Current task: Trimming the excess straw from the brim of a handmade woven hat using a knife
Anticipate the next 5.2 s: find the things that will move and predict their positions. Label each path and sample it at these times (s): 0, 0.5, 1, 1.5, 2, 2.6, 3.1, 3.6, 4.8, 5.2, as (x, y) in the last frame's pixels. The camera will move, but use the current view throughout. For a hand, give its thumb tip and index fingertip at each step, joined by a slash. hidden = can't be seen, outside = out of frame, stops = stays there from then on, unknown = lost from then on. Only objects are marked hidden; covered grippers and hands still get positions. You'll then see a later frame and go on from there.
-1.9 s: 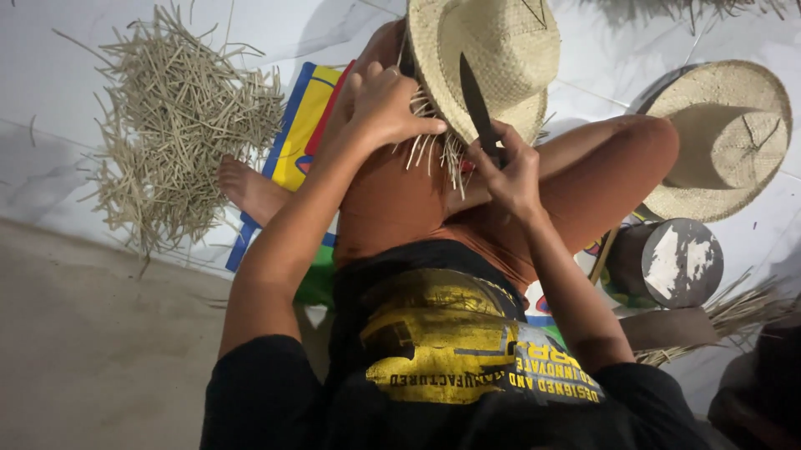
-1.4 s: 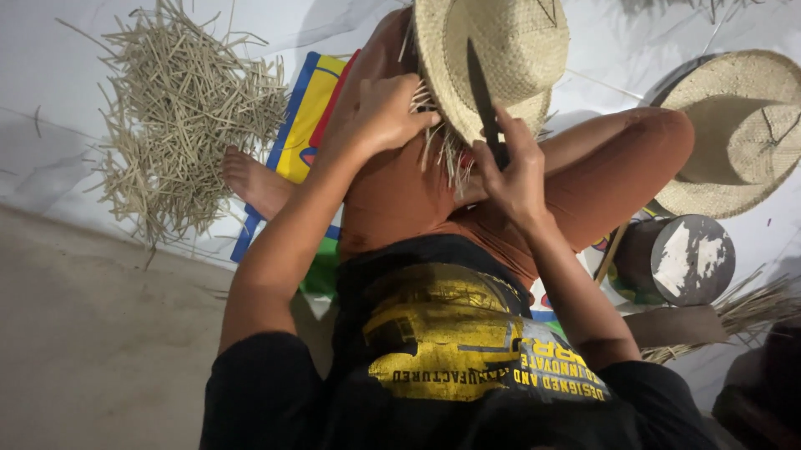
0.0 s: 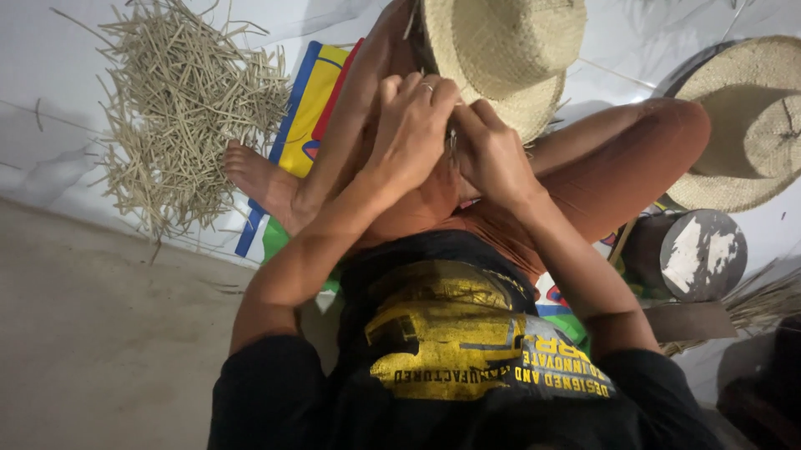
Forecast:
woven straw hat with fringed brim: (501, 50) (498, 57) (495, 55) (495, 60) (486, 50) (485, 55) (488, 60) (498, 59) (495, 65) (488, 67)
dark-bladed knife: (453, 131) (496, 106) (462, 112) (457, 111) (507, 91) (477, 102) (446, 109) (457, 87) (455, 122) (448, 116)
left hand: (441, 107)/(449, 97) (407, 89)/(377, 92) (424, 84)/(417, 86) (416, 94)/(426, 90) (259, 85)/(261, 67) (426, 96)/(406, 73) (418, 77)/(417, 78) (401, 83)/(412, 70) (418, 95)/(420, 97) (414, 101)/(420, 95)
right hand: (468, 142)/(452, 93) (489, 147)/(501, 112) (477, 159)/(471, 104) (478, 154)/(462, 99) (492, 137)/(512, 84) (478, 148)/(485, 94) (465, 161)/(457, 106) (471, 127)/(471, 74) (472, 168)/(464, 117) (466, 158)/(456, 108)

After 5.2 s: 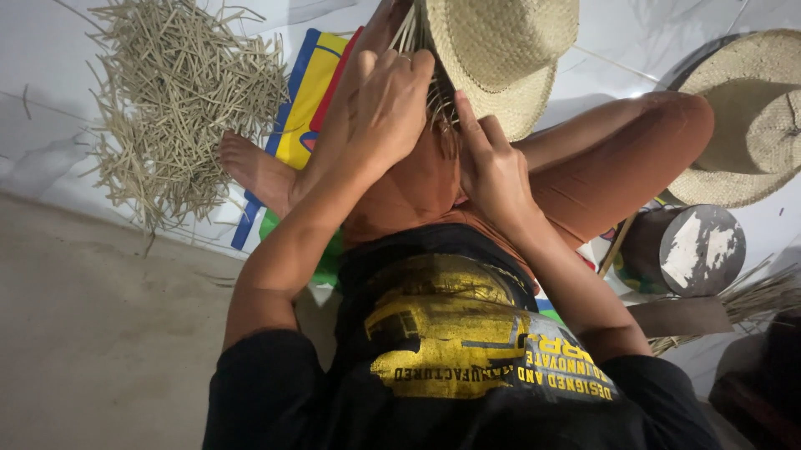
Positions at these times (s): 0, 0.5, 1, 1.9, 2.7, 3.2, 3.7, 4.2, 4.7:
woven straw hat with fringed brim: (497, 50) (488, 49) (487, 32) (502, 51) (513, 47) (508, 47) (509, 58) (520, 52) (512, 52)
dark-bladed knife: (453, 103) (435, 86) (504, 61) (476, 103) (448, 76) (500, 97) (467, 109) (463, 104) (497, 91)
left hand: (418, 86)/(424, 80) (409, 81)/(418, 80) (267, 43)/(267, 23) (429, 82)/(426, 83) (445, 96)/(455, 78) (442, 101)/(415, 80) (435, 81)/(432, 86) (456, 95)/(464, 83) (434, 92)/(410, 55)
right hand: (471, 146)/(462, 94) (450, 129)/(442, 71) (503, 117)/(502, 73) (487, 154)/(488, 95) (459, 126)/(458, 83) (493, 133)/(504, 102) (484, 166)/(478, 107) (473, 143)/(465, 96) (491, 130)/(504, 90)

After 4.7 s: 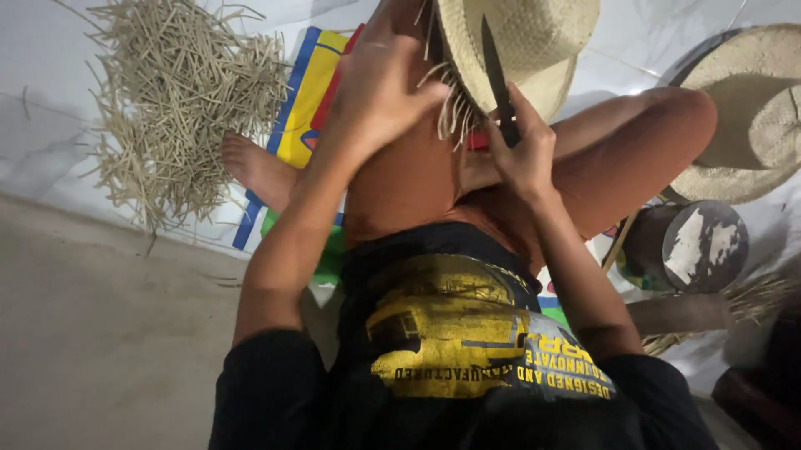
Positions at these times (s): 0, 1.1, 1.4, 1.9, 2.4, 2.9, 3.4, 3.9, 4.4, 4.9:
woven straw hat with fringed brim: (514, 44) (509, 48) (516, 37) (517, 39) (524, 49) (504, 40) (486, 39) (497, 45) (506, 32) (470, 12)
dark-bladed knife: (499, 85) (452, 83) (509, 70) (499, 76) (475, 96) (463, 61) (485, 86) (459, 93) (501, 76) (604, 79)
left hand: (434, 86)/(410, 48) (439, 77)/(446, 78) (304, 55)/(300, 47) (450, 87)/(439, 75) (444, 72)/(450, 74) (400, 72)/(413, 54) (433, 73)/(404, 51) (421, 72)/(426, 77) (345, 63)/(309, 22) (376, 42)/outside
right hand: (493, 125)/(507, 83) (467, 136)/(466, 83) (496, 113)/(522, 56) (495, 121)/(510, 69) (491, 147)/(489, 90) (475, 105)/(479, 40) (481, 122)/(493, 75) (481, 143)/(471, 87) (496, 118)/(508, 80) (584, 80)/(595, 76)

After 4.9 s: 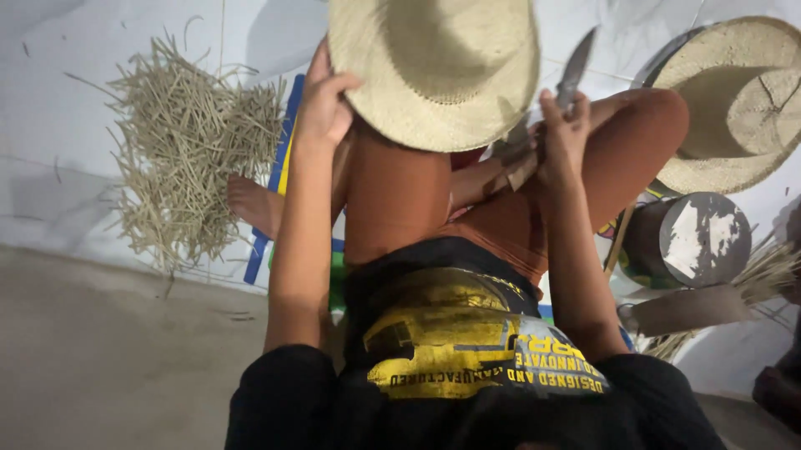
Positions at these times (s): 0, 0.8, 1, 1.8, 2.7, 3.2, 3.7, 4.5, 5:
woven straw hat with fringed brim: (434, 53) outside outside (494, 11) (500, 3) (515, 4) (494, 18) (495, 10) (503, 12)
dark-bladed knife: (563, 94) (567, 134) (549, 153) (535, 166) (543, 163) (563, 164) (526, 93) (555, 44) (572, 31)
left hand: (355, 87)/(343, 29) (369, 51)/outside (374, 49)/outside (381, 56)/(381, 2) (387, 44)/outside (400, 23)/outside (432, 21)/outside (469, 73)/(473, 86) (475, 43)/(489, 48)
right hand: (544, 97)/(555, 92) (572, 75)/(596, 57) (557, 92)/(579, 81) (544, 112)/(560, 102) (552, 108)/(569, 93) (581, 118)/(586, 114) (496, 138)/(524, 93) (515, 94)/(539, 50) (528, 84)/(554, 40)

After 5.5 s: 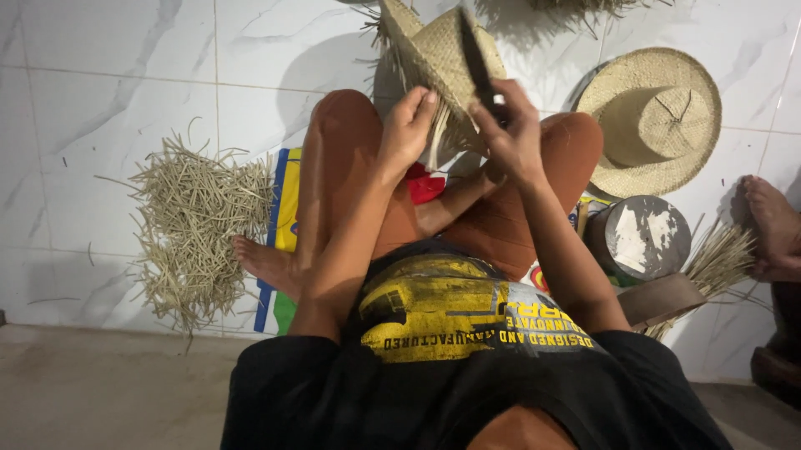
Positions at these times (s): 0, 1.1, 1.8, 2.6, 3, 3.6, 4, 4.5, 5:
woven straw hat with fringed brim: (438, 65) (454, 56) (458, 57) (457, 48) stops
dark-bladed knife: (481, 77) (476, 121) (481, 131) (479, 99) (479, 111) (491, 142) (473, 111) (481, 101) (480, 110)
left hand: (432, 99)/(436, 109) (453, 105)/(455, 100) (163, 156)/(155, 155) (458, 81)/(463, 79) (451, 88)/(455, 96) (329, 72)/(331, 57) (336, 116)/(340, 105) (452, 83)/(464, 80) (454, 85)/(459, 86)
right hand: (471, 112)/(476, 91) (477, 118)/(466, 95) (482, 111)/(472, 91) (489, 86)/(470, 72) (484, 103)/(472, 87) (484, 115)/(476, 96) (478, 101)/(460, 80) (489, 86)/(466, 71) (482, 101)/(471, 80)

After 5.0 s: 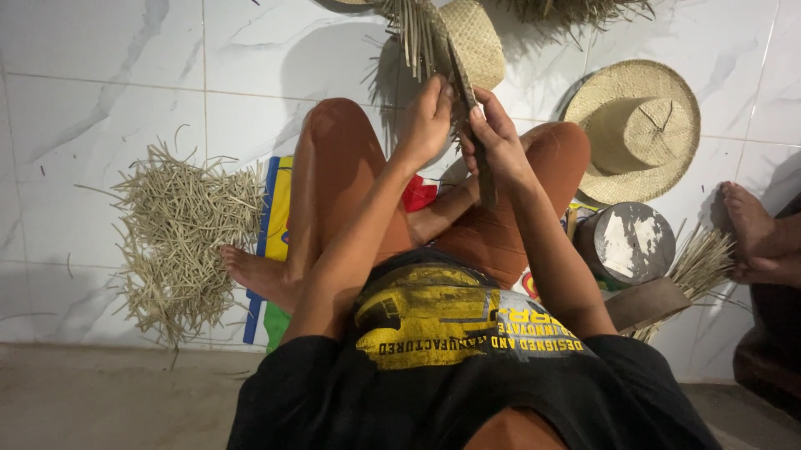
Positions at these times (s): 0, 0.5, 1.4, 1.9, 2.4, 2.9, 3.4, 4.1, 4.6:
woven straw hat with fringed brim: (451, 53) (440, 51) (424, 55) (439, 55) (441, 57) (427, 62) (442, 56) (421, 47) (421, 48)
dark-bladed knife: (472, 119) (462, 131) (451, 105) (465, 114) (467, 118) (472, 151) (468, 120) (459, 115) (459, 122)
left hand: (446, 93)/(451, 94) (438, 93)/(450, 87) (411, 90)/(422, 94) (440, 91)/(444, 91) (444, 91)/(451, 91) (404, 100)/(406, 76) (272, 131)/(275, 124) (430, 94)/(432, 78) (432, 94)/(439, 87)
right hand: (475, 110)/(463, 88) (462, 116)/(455, 90) (460, 92)/(439, 89) (471, 106)/(458, 88) (470, 106)/(459, 87) (460, 118)/(454, 97) (473, 106)/(453, 88) (463, 105)/(449, 81) (457, 104)/(448, 79)

